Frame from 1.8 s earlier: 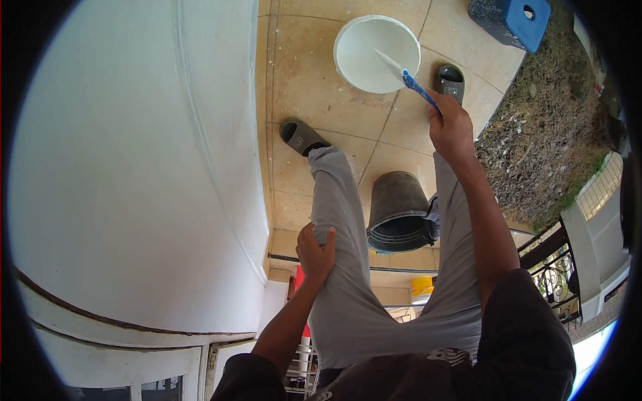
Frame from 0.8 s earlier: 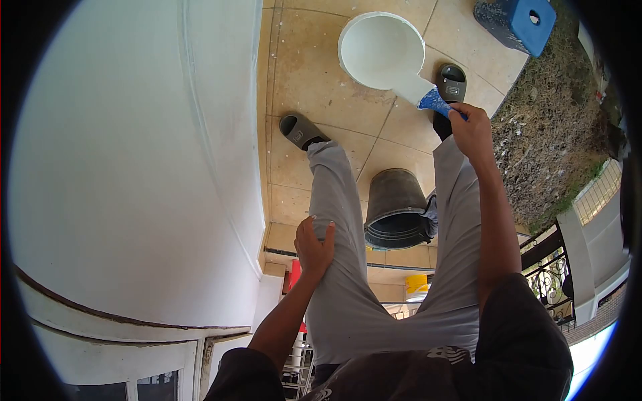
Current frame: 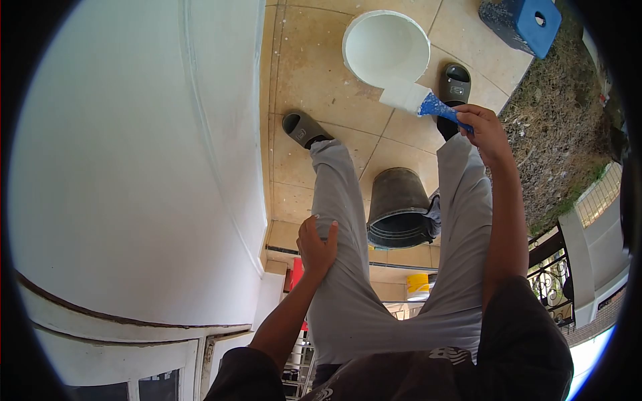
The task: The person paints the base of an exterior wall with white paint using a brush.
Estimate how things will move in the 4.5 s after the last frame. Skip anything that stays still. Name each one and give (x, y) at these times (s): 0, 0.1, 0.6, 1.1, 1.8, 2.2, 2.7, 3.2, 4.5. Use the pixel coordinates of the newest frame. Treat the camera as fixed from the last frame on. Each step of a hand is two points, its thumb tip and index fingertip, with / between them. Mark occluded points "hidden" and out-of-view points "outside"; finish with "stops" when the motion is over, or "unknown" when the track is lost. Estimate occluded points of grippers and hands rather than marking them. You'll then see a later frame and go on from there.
blue-handled paintbrush: (428, 104) (424, 94) (427, 94) (428, 95) (427, 93) (427, 93) (411, 70) (250, 25) (249, 40)
right hand: (460, 116)/(452, 114) (455, 114)/(446, 108) (445, 114)/(441, 105) (446, 114)/(442, 107) (446, 112)/(440, 104) (445, 111)/(441, 103) (433, 92)/(427, 82) (294, 35)/(288, 30) (281, 70)/(274, 60)

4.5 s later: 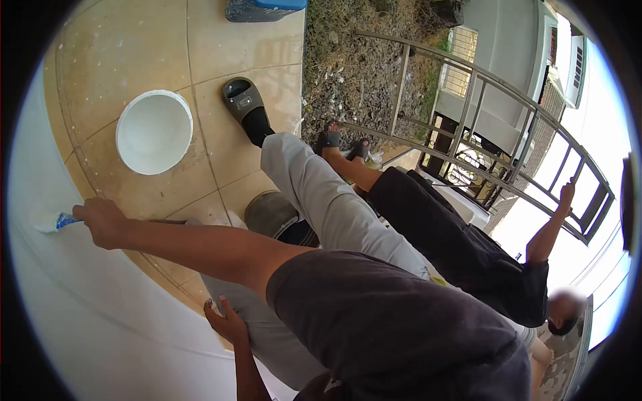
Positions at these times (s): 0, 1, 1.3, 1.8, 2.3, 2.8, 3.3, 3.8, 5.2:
blue-handled paintbrush: (62, 221) (80, 226) (85, 228) (117, 271) (60, 90) (95, 228) (87, 220) hidden (252, 256)
right hand: (94, 224)/(85, 221) (70, 105)/(67, 102) (110, 223)/(103, 223) (134, 250)/(128, 255) (66, 88)/(63, 85) (119, 225)/(113, 224) (101, 197)/(95, 201) (60, 64)/(58, 61) (299, 252)/(284, 248)

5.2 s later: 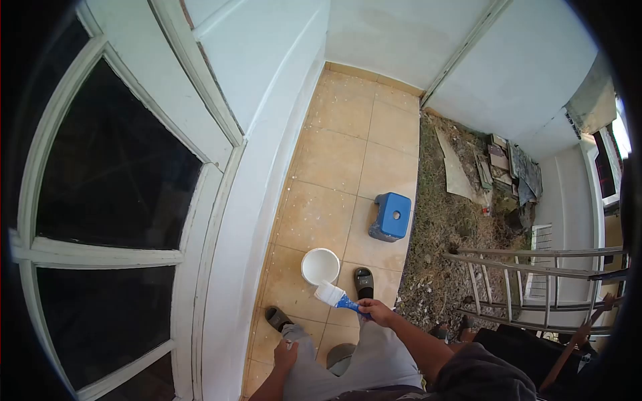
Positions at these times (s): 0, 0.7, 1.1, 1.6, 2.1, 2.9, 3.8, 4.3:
blue-handled paintbrush: (343, 302) (345, 305) (362, 311) (350, 281) (353, 292) (353, 270) (374, 282) (368, 281)
left hand: (297, 342)/(289, 342) (269, 316)/(262, 315) (357, 284)/(333, 273) (382, 260)/(356, 253) (385, 262)/(359, 255) (371, 251)/(347, 249) (308, 284)/(295, 286) (263, 334)/(255, 337)
right hand: (358, 309)/(354, 307) (360, 311)/(358, 316) (382, 326)/(384, 329) (368, 287)/(363, 289) (369, 295)/(366, 301) (367, 285)/(362, 286) (390, 291)/(385, 294) (386, 289)/(380, 290)

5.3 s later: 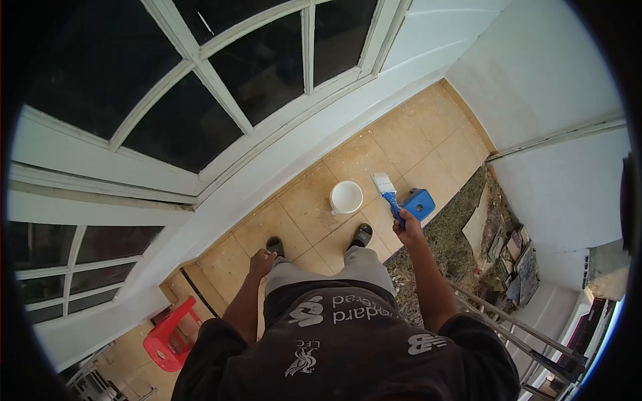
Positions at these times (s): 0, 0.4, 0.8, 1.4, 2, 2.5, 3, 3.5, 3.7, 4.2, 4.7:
blue-handled paintbrush: (389, 196) (367, 200) (377, 192) (379, 189) (379, 181) (370, 180) (364, 192) (351, 207) (351, 208) (349, 205) (342, 198)
black bucket with draped rag: hidden hidden (298, 303) (298, 303) (298, 303) (298, 303) (298, 303) (298, 303) (302, 303) (299, 304) (285, 328)
left hand: (275, 254)/(268, 254) (227, 292)/(222, 293) (318, 320)/(315, 323) (306, 308)/(300, 314) (375, 301)/(372, 310) (394, 294)/(392, 302) (343, 324)/(337, 331) (284, 330)/(280, 335) (280, 326)/(276, 329) (281, 324)/(285, 330) (280, 349)/(285, 354)
right hand: (400, 209)/(396, 206) (378, 215)/(373, 214) (393, 202)/(389, 204) (392, 194)/(390, 196) (391, 180)/(391, 182) (381, 180)/(380, 181) (376, 195)/(375, 197) (362, 212)/(360, 214) (360, 214)/(359, 215) (359, 210)/(357, 213) (353, 203)/(351, 206)

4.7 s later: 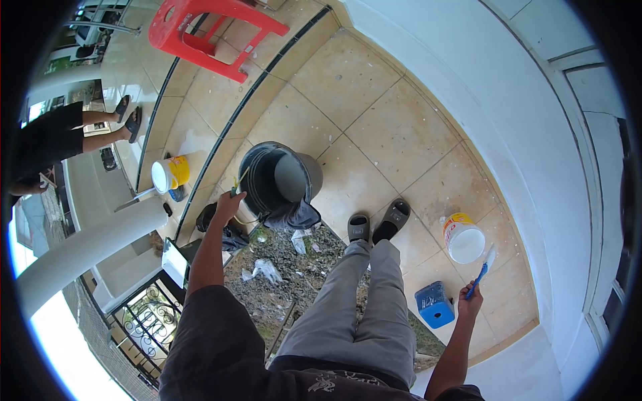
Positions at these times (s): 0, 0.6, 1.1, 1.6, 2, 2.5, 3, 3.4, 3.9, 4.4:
blue-handled paintbrush: (485, 268) (480, 262) (476, 286) (479, 291) (484, 296) (486, 289) (489, 291) (494, 297) (481, 292) (489, 288)
black bucket with draped rag: (280, 183) (247, 167) (245, 160) stops
left hand: (244, 193)/(238, 202) (229, 181)/(226, 183) (286, 262)/(284, 254) (300, 319)/(297, 315) (323, 315)/(319, 310) (322, 308)/(318, 304) (324, 342)/(321, 338) (322, 353)/(318, 350) (267, 265)/(269, 265) (286, 299)/(281, 294)
right hand: (479, 283)/(475, 280) (475, 276)/(472, 273) (467, 301)/(464, 299) (472, 305)/(470, 300) (478, 310)/(475, 306) (479, 306)/(476, 302) (486, 305)/(482, 303) (491, 309)/(487, 307) (476, 308)/(473, 304) (484, 303)/(481, 298)

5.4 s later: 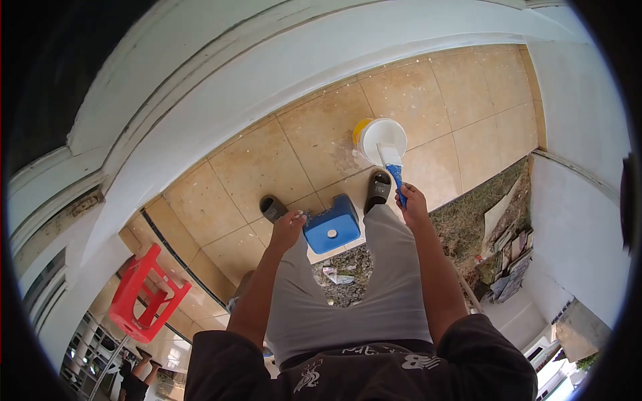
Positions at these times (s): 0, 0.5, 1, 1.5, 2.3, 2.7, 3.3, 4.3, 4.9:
blue-handled paintbrush: (394, 170) (398, 157) (410, 151) (391, 151) (387, 157) (391, 156) (392, 156) (380, 144) (386, 145)
small blue plastic stool: (331, 227) (337, 222) (340, 232) hidden hidden hidden hidden (342, 218) (342, 218)
left hand: (304, 218)/(300, 213) (332, 232)/(326, 212) (326, 239)/(328, 226) (337, 200)/(335, 179) (283, 240)/(266, 227) (274, 252)/(258, 251) (334, 275)/(335, 268) (341, 203)/(340, 189) (349, 206)/(348, 193)
right hand: (403, 185)/(398, 184) (409, 169)/(405, 169) (422, 160)/(420, 161) (399, 148)/(400, 145) (393, 151)/(389, 145) (398, 151)/(394, 145) (398, 154)/(397, 147) (387, 146)/(388, 145) (397, 152)/(396, 150)

